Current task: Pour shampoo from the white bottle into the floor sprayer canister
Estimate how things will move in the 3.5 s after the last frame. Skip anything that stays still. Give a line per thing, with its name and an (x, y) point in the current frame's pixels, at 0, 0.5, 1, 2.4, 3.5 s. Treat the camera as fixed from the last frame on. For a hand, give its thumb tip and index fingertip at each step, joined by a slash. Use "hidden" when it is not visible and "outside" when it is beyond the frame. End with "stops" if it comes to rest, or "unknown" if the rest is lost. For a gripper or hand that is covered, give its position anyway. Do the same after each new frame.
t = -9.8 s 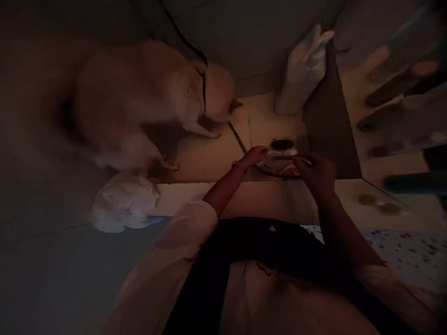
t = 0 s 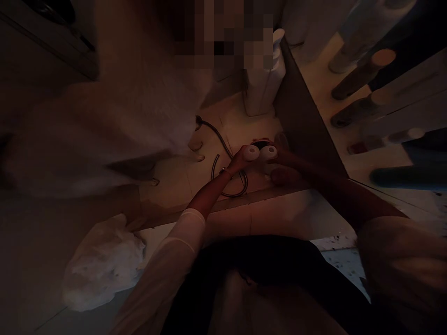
white squeeze bottle with dark label: (251, 154) (236, 153) (225, 158) outside hidden
left hand: (255, 162)/(250, 149) (245, 160)/(236, 148) (235, 166)/(223, 148) outside unknown

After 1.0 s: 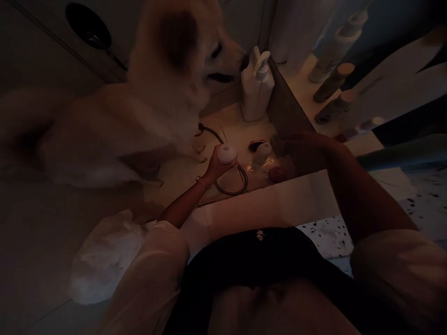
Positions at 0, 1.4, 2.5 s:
white squeeze bottle with dark label: (226, 155) (441, 268) hidden
left hand: (236, 162)/(224, 146) outside/(410, 218) unknown
right hand: (282, 140)/(283, 140) (372, 277)/(372, 268) unknown

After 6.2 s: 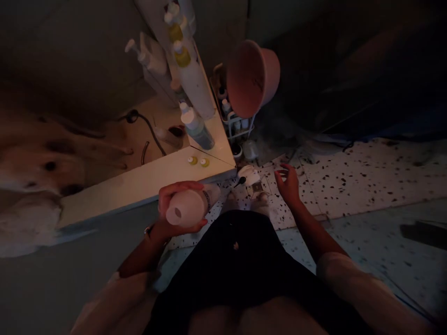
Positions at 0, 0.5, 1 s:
white squeeze bottle with dark label: (193, 205) (233, 215) (245, 215)
left hand: (213, 226)/(189, 189) (254, 236)/(223, 202) (269, 233)/(236, 203)
right hand: (275, 171)/(280, 164) (303, 188)/(305, 181) (300, 187)/(301, 178)

